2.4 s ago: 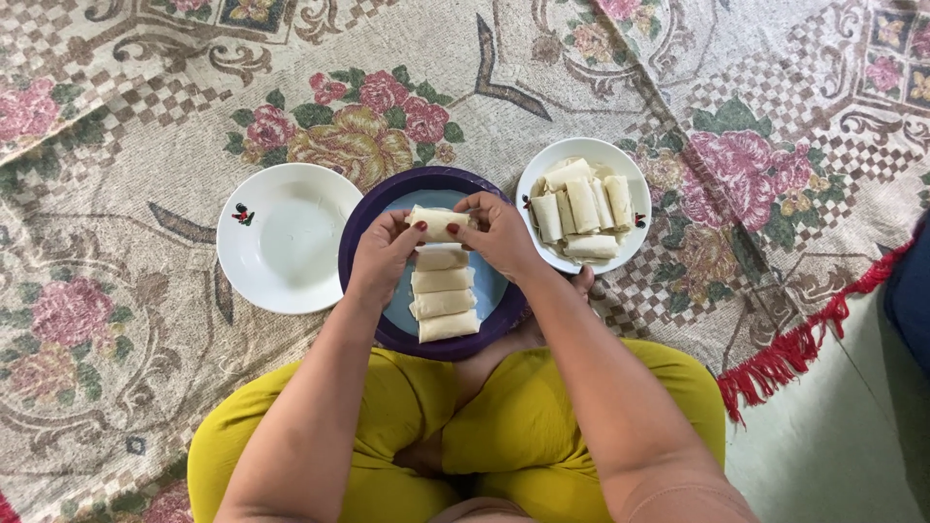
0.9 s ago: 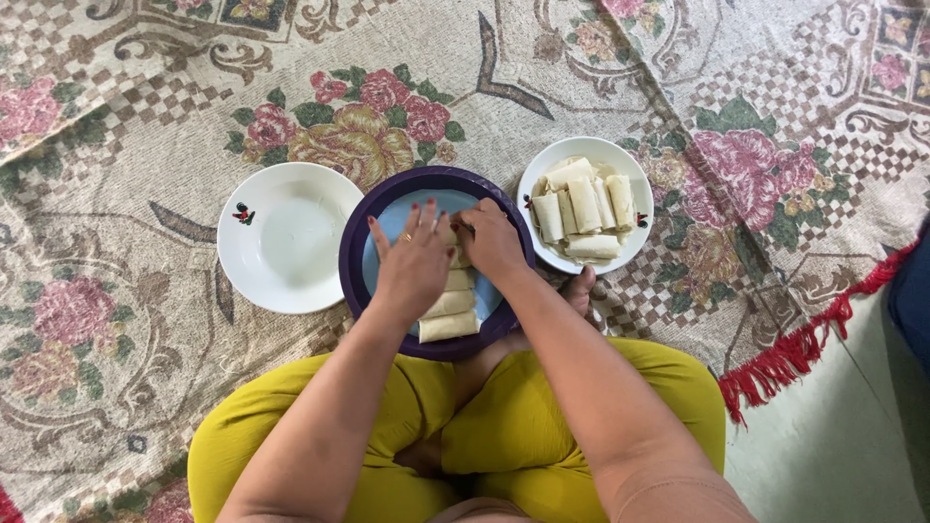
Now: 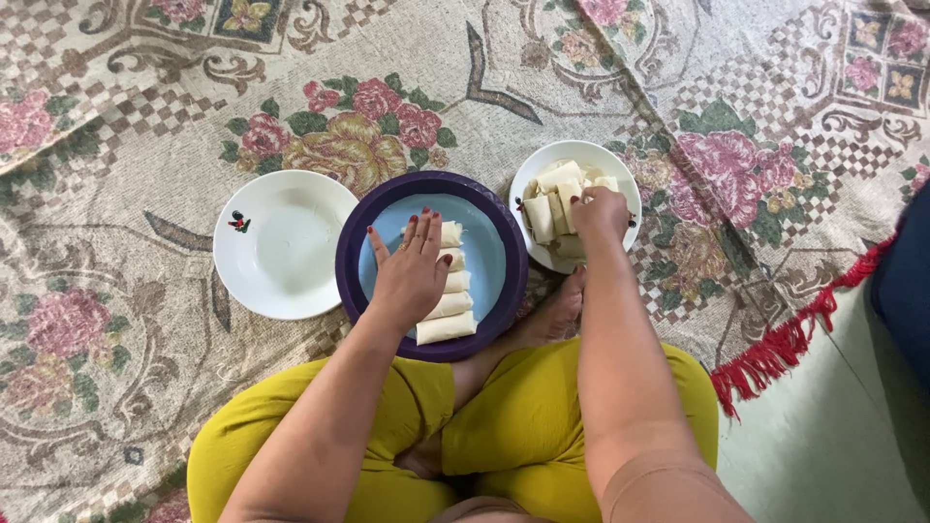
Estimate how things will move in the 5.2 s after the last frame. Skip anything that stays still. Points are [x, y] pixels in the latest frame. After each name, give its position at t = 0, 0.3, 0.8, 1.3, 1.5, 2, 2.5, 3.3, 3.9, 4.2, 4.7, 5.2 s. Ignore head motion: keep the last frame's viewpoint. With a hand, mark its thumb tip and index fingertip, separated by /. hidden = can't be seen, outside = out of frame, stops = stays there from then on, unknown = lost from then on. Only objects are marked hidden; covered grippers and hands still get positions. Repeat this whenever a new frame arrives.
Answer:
pale spring roll: [571, 202] [565, 199] [539, 182] [431, 223] [426, 222] [428, 215] stops
pale spring roll: [571, 247] [571, 247] [571, 247] [571, 247] [571, 247] [571, 247] [571, 247] [571, 247] [571, 247] [587, 248] [584, 252] [586, 263]
left hand: [448, 256]/[439, 215] [447, 250]/[435, 208] [450, 252]/[457, 232] [433, 238]/[427, 226] [423, 230]/[416, 223] [409, 218]/[396, 208] [402, 216]/[398, 217] [429, 230]/[426, 205] [468, 259]/[454, 214] [454, 254]/[437, 207] [418, 285]/[407, 245] [399, 312]/[406, 284]
right hand: [573, 207]/[577, 203] [563, 211]/[575, 201] [537, 193]/[557, 169] [434, 240]/[431, 221] [435, 227]/[432, 197] [450, 205]/[453, 196] [449, 217]/[444, 205] [462, 213]/[449, 201] [598, 245]/[611, 240] [604, 243]/[626, 243] [580, 255]/[591, 239] [581, 266]/[597, 249]

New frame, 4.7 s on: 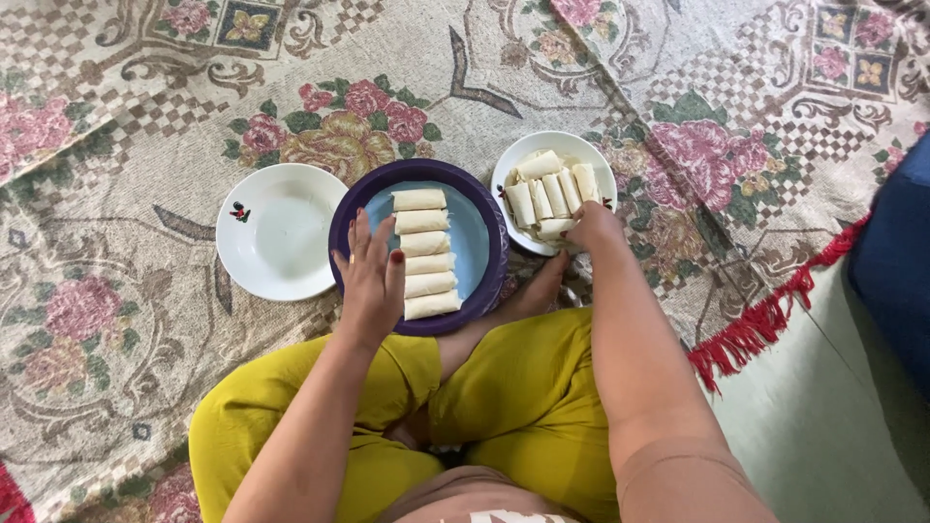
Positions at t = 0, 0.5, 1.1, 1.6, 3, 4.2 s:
pale spring roll: [559, 228] [559, 234] [532, 229] [427, 293] stops
left hand: [401, 252]/[392, 221] [385, 279]/[392, 256] [399, 283]/[401, 268] [411, 291]/[403, 276] [406, 294]/[407, 288] [416, 271]/[410, 280]
right hand: [563, 240]/[574, 225] [563, 248]/[579, 233] [531, 238]/[549, 215] [444, 281]/[441, 274] [438, 291]/[442, 287] [600, 202]/[605, 195]

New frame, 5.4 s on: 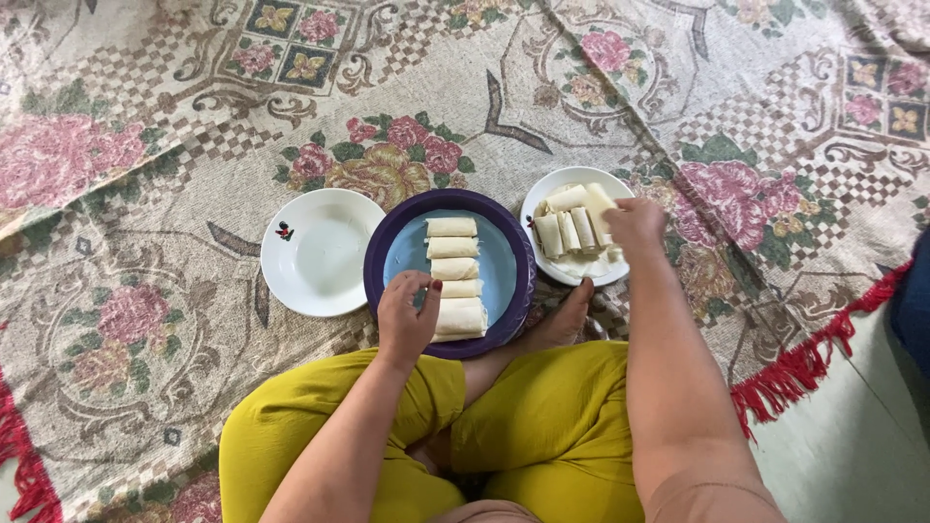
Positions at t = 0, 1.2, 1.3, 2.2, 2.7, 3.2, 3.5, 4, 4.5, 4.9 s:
pale spring roll: [600, 208] [446, 282] [448, 282] [460, 297] stops
pale spring roll: [584, 227] [584, 227] [584, 227] [584, 227] [584, 227] [584, 227] [601, 220] [599, 220] [610, 224] [562, 228]
left hand: [437, 278]/[436, 287] [441, 291]/[429, 276] [441, 293]/[431, 278] [442, 296]/[440, 284] [441, 295]/[440, 287] [427, 272]/[424, 268] [428, 270]/[425, 267] [431, 269]/[426, 268] [437, 275]/[430, 266] [463, 297]/[451, 261]
right hand: [608, 216]/[617, 205] [462, 277]/[463, 264] [459, 280]/[462, 263] [471, 292]/[477, 283] [471, 295]/[478, 287] [609, 228]/[616, 222] [591, 236]/[602, 222] [593, 237]/[599, 227] [608, 233]/[623, 222] [561, 229]/[568, 204]

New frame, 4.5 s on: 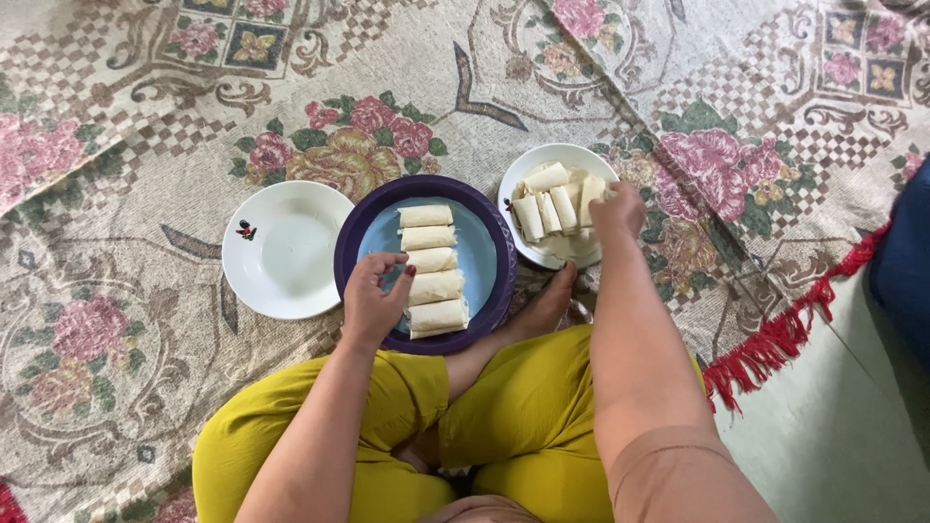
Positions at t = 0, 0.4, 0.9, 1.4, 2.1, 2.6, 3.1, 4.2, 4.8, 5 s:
pale spring roll: [591, 200] [541, 209] [420, 267] [424, 264] [427, 268] [437, 267] stops
pale spring roll: [564, 208] [564, 208] [564, 208] [564, 208] [564, 208] [564, 208] [564, 208] [566, 208] [436, 251] [424, 236]
left hand: [414, 265]/[405, 256] [442, 287]/[427, 251] [433, 280]/[415, 243] [407, 259]/[406, 247] [410, 265]/[400, 258] [438, 281]/[435, 251] [453, 287]/[442, 259] [403, 259]/[405, 234] [428, 265]/[411, 229] [413, 246]/[398, 225]
right hand: [590, 208]/[604, 196] [542, 209]/[547, 181] [440, 258]/[437, 238] [433, 254]/[441, 241] [448, 261]/[449, 252] [451, 257]/[445, 243] [572, 202]/[575, 197] [566, 218]/[576, 204] [433, 258]/[434, 226] [433, 232]/[435, 207]

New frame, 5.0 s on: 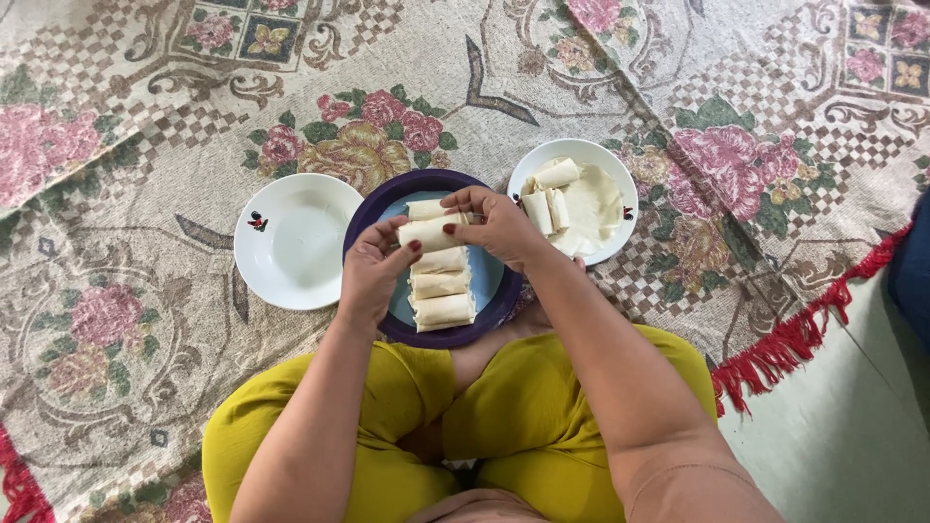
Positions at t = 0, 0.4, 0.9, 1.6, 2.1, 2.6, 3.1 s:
left hand: [421, 242]/[407, 220] [419, 230]/[410, 216] [420, 234]/[409, 224] [445, 246]/[449, 234] [454, 257]/[451, 240] [446, 245]/[445, 226] [431, 238]/[437, 221]
right hand: [441, 228]/[444, 203] [451, 226]/[455, 205] [453, 231]/[457, 218] [469, 221]/[468, 204] [551, 224]/[566, 205] [571, 217]/[577, 201] [572, 229]/[580, 205]

